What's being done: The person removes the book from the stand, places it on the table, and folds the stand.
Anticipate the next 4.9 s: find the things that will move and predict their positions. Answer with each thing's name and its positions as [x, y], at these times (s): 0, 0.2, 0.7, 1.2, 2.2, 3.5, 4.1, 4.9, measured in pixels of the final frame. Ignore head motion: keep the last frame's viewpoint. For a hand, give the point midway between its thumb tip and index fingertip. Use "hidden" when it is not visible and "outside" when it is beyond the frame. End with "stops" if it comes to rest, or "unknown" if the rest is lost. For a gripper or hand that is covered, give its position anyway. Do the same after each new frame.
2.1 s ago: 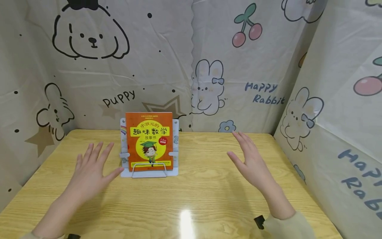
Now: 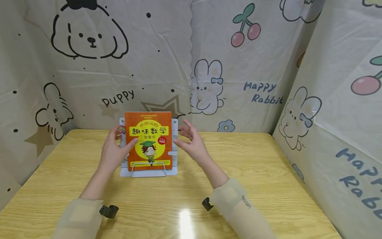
orange children's book: [149, 141] [149, 141] [149, 141] [149, 141] [149, 141] [148, 135] [149, 129] [148, 120]
left hand: [129, 131] [129, 131] [130, 131] [133, 132] [133, 135] [132, 129] [132, 123] [130, 114]
right hand: [179, 129] [177, 131] [172, 135] [170, 135] [169, 134] [170, 129] [171, 123] [171, 116]

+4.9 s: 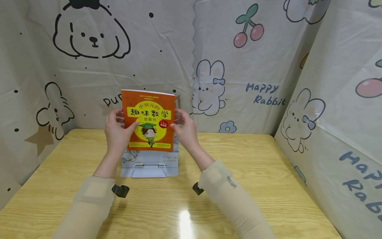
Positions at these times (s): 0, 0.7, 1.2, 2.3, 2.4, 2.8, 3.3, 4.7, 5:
orange children's book: [149, 121] [154, 115] [163, 112] [197, 113] [200, 114] [210, 122] [221, 131] [226, 151] [227, 153]
left hand: [131, 115] [133, 110] [139, 109] [167, 117] [170, 118] [180, 124] [193, 133] [203, 149] [206, 150]
right hand: [173, 117] [179, 112] [189, 109] [224, 108] [227, 108] [238, 115] [247, 123] [246, 142] [247, 143]

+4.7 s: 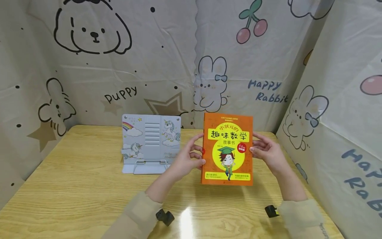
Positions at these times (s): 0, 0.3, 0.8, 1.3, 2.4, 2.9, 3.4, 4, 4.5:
orange children's book: [228, 149] [229, 150] [230, 152] [229, 152] [229, 154] [230, 158] [230, 160] stops
left hand: [204, 146] [207, 148] [209, 150] [209, 151] [209, 153] [211, 156] [212, 157] stops
right hand: [248, 139] [249, 141] [247, 143] [246, 143] [244, 145] [244, 148] [244, 150] [244, 152] [243, 153]

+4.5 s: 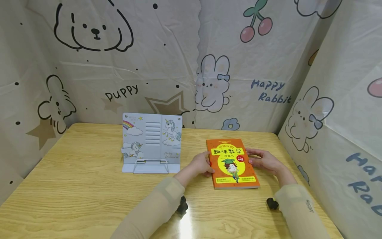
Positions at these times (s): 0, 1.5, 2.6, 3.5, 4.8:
left hand: [212, 160] [209, 159] [197, 151] [167, 140] [124, 132]
right hand: [245, 154] [245, 155] [234, 140] [215, 137] [191, 142]

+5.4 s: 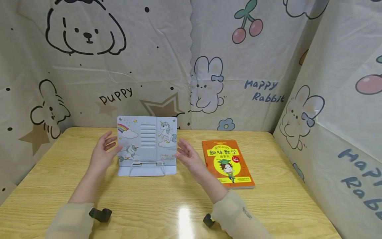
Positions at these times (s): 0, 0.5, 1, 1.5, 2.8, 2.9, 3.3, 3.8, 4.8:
left hand: [118, 136] [120, 134] [121, 132] [121, 134] [121, 136] [120, 136] [121, 138] [123, 140] [126, 144]
right hand: [178, 145] [177, 145] [175, 146] [175, 145] [176, 144] [176, 144] [176, 142] [178, 141] [179, 137]

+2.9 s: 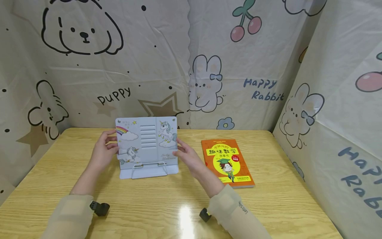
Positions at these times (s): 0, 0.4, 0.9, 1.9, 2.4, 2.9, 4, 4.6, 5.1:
pale blue unicorn book stand: [147, 146] [148, 147] [150, 147] [152, 148] [154, 148] [155, 148] [159, 149] stops
left hand: [119, 137] [119, 138] [121, 140] [125, 144] [126, 146] [128, 149] [137, 154] [141, 157] [143, 157]
right hand: [175, 143] [175, 142] [177, 141] [178, 137] stops

